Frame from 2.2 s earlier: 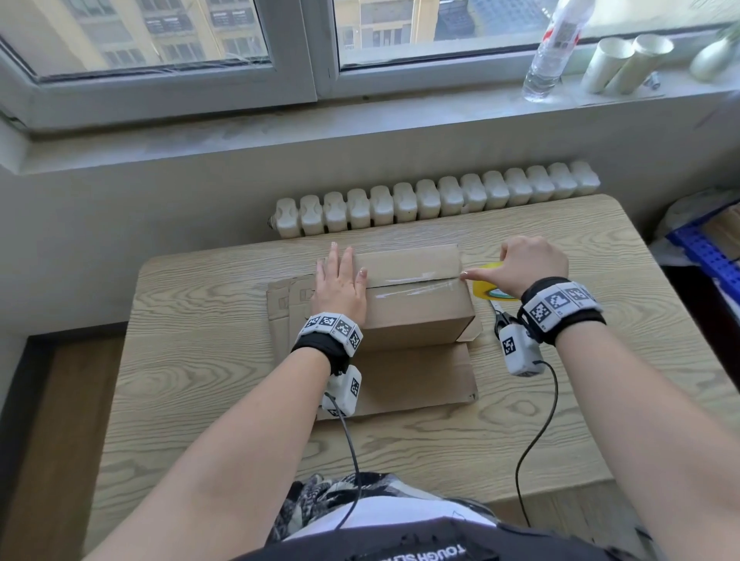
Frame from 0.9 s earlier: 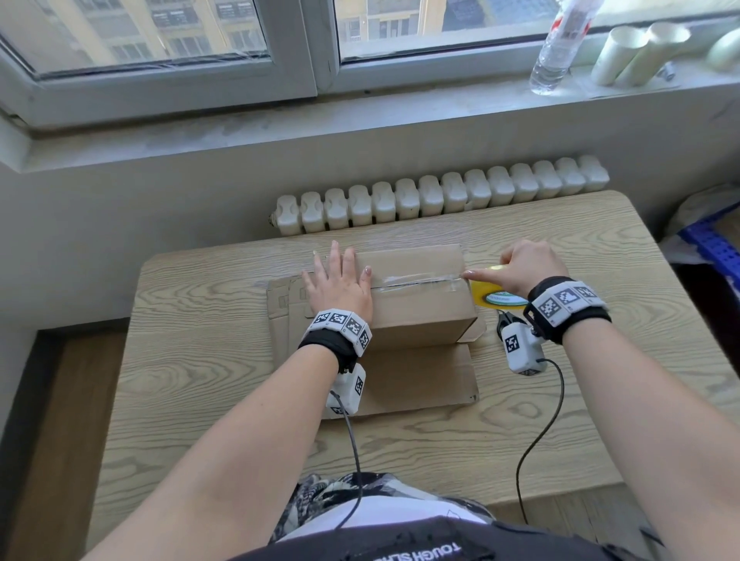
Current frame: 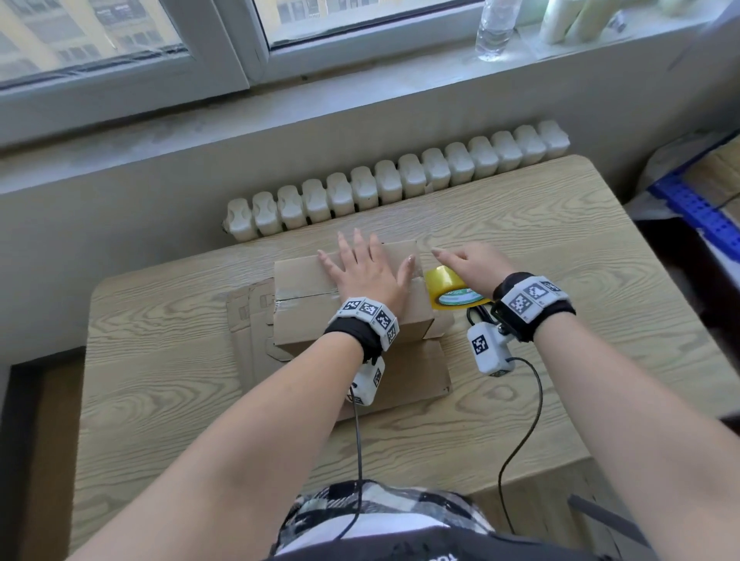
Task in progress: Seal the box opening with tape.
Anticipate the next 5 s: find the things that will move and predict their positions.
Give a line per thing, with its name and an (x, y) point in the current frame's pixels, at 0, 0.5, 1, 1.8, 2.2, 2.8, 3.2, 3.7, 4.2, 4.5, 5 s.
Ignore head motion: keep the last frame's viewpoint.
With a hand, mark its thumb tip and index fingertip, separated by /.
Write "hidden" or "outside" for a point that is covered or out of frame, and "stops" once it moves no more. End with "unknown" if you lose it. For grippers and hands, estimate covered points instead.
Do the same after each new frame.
brown cardboard box: (345, 298) (346, 295) (345, 295) (349, 296) (347, 296) (345, 295) (347, 291) (329, 296) (317, 298) (320, 307) (319, 306)
black-handled scissors: (478, 315) (478, 315) (478, 315) (483, 312) (516, 282) (465, 322) (456, 332) (420, 318) (406, 319) (433, 319) (435, 323)
left hand: (409, 254)/(371, 235) (435, 264)/(366, 236) (428, 271)/(370, 237) (420, 252)/(371, 236) (421, 252)/(371, 238) (418, 252)/(370, 239) (419, 253)/(371, 239) (409, 265)/(352, 249) (393, 269)/(339, 248) (397, 295)/(359, 237) (388, 254)/(367, 236)
right hand: (431, 253)/(456, 281) (444, 258)/(448, 264) (504, 259)/(496, 264) (485, 324)/(490, 331) (512, 294)/(505, 301) (476, 314)/(460, 365) (462, 323)/(456, 373) (426, 309)/(416, 353) (404, 320)/(409, 355) (425, 319)/(426, 347) (445, 342)/(442, 345)

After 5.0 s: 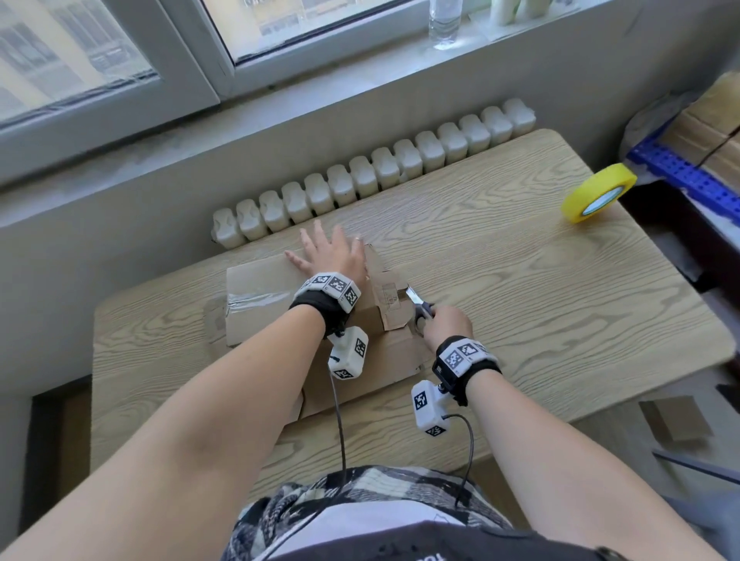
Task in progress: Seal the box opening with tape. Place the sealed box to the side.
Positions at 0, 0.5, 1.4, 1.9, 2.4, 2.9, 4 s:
brown cardboard box: (298, 295) (322, 288) (322, 293) (293, 247) (214, 248) (165, 324) (136, 338)
black-handled scissors: (421, 305) (433, 296) stops
left hand: (358, 238)/(338, 225) (294, 259)/(237, 249) (207, 284)/(221, 308) (172, 274)/(187, 274) (94, 311)/(88, 296) outside/(8, 380) (31, 406)/(47, 408)
right hand: (426, 319)/(425, 323) (350, 254)/(352, 252) (358, 266)/(358, 262) (320, 215)/(327, 222) (239, 279)/(240, 248) (129, 357)/(142, 292) (125, 340)/(111, 312)

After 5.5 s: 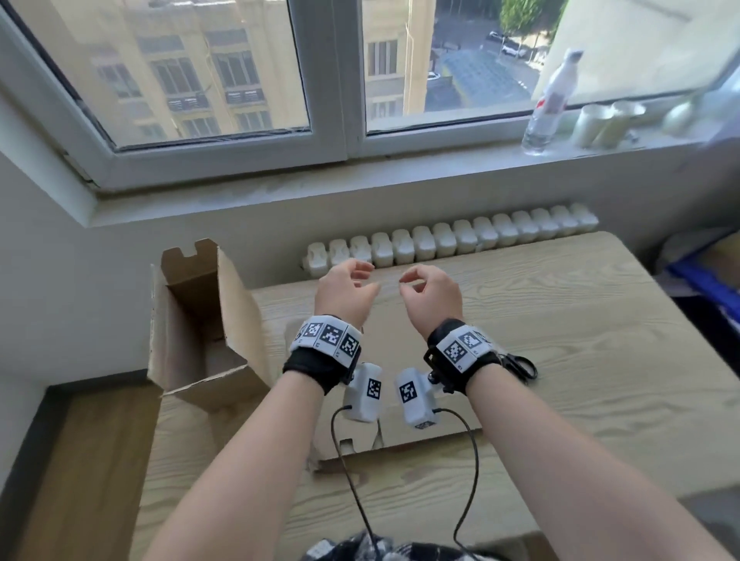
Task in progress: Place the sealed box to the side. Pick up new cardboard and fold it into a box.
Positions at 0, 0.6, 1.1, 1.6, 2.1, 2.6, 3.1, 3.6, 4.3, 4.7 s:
yellow tape roll: hidden (717, 463) (717, 463) (717, 463) (717, 463) (717, 463) (717, 463) (702, 454) outside outside
left hand: (376, 282)/(375, 270) (686, 327)/(679, 317) outside outside outside (706, 416)/(700, 411) (685, 434)/(686, 436) (667, 437)/(669, 436) outside outside
right hand: (405, 286)/(399, 284) (713, 313)/(701, 307) outside outside outside outside (721, 464)/(718, 459) (699, 455)/(685, 445) outside outside

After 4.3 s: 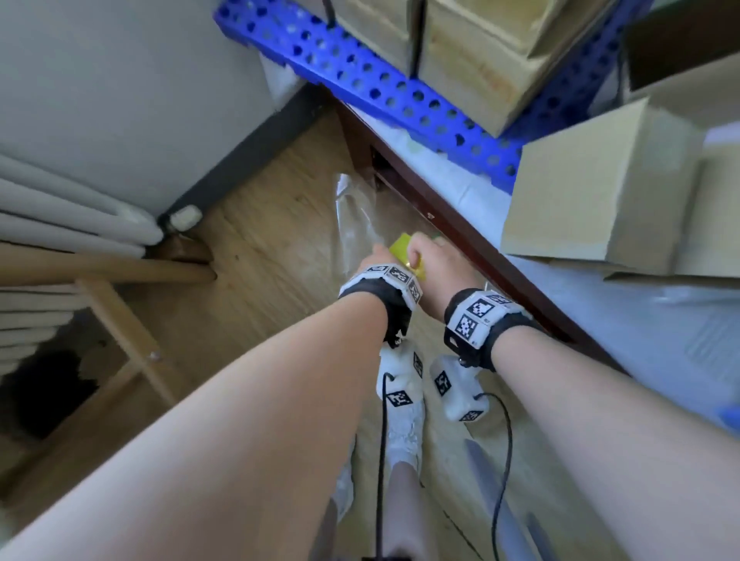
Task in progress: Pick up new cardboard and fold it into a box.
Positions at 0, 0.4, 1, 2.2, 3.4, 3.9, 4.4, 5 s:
left hand: (400, 279)/(389, 267) (153, 97)/outside unknown
right hand: (414, 276)/(415, 266) (190, 93)/outside unknown

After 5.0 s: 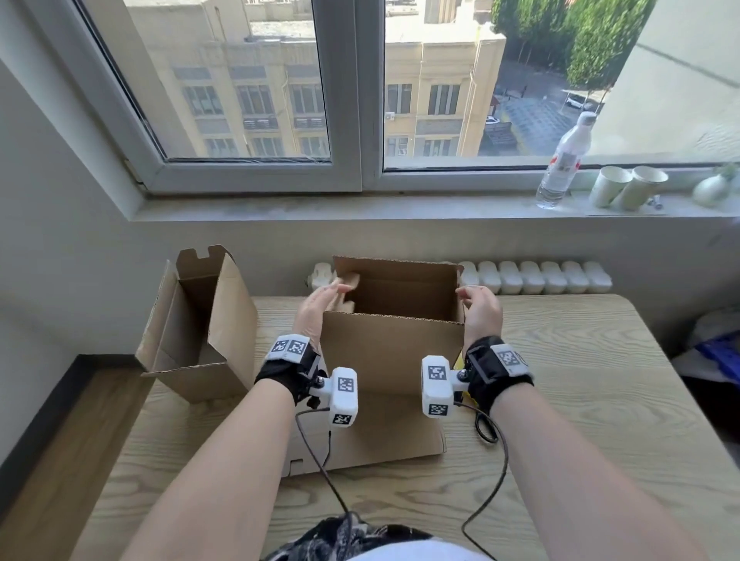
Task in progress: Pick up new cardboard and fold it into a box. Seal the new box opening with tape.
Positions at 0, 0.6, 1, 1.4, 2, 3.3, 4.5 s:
yellow tape roll: (460, 364) (460, 364) (460, 364) (460, 364) (460, 364) (460, 364) (514, 357)
left hand: (343, 281)/(353, 288) (317, 283)/(349, 297) (358, 312)/(345, 293) (356, 312)/(354, 288) (365, 321)/(350, 292) (401, 323)/(391, 294) (500, 399)/(510, 400)
right hand: (465, 292)/(454, 293) (444, 307)/(431, 307) (419, 324)/(444, 298) (429, 322)/(445, 292) (419, 318)/(432, 264) (413, 331)/(433, 303) (488, 407)/(487, 383)

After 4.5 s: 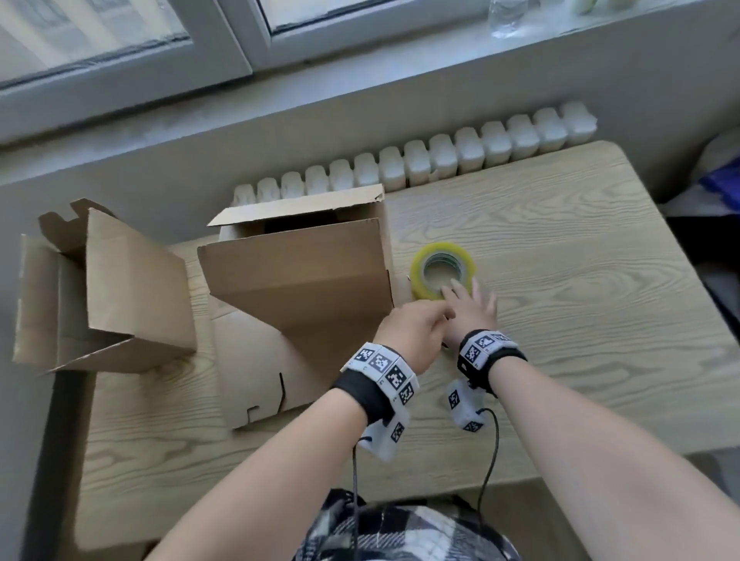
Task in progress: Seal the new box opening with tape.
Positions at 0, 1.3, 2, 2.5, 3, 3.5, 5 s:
yellow tape roll: (442, 271) (333, 385) (283, 394) (299, 376) (321, 352) (294, 343) (289, 364)
left hand: (440, 315)/(455, 312) (310, 336)/(322, 352) (286, 337)/(298, 348) (307, 305)/(314, 327) (303, 290)/(325, 316) (283, 300)/(322, 327) (291, 285)/(305, 309)
right hand: (444, 314)/(443, 287) (335, 369)/(339, 364) (312, 350)/(310, 354) (331, 326)/(324, 325) (336, 312)/(342, 318) (323, 319)/(312, 305) (314, 331)/(297, 308)

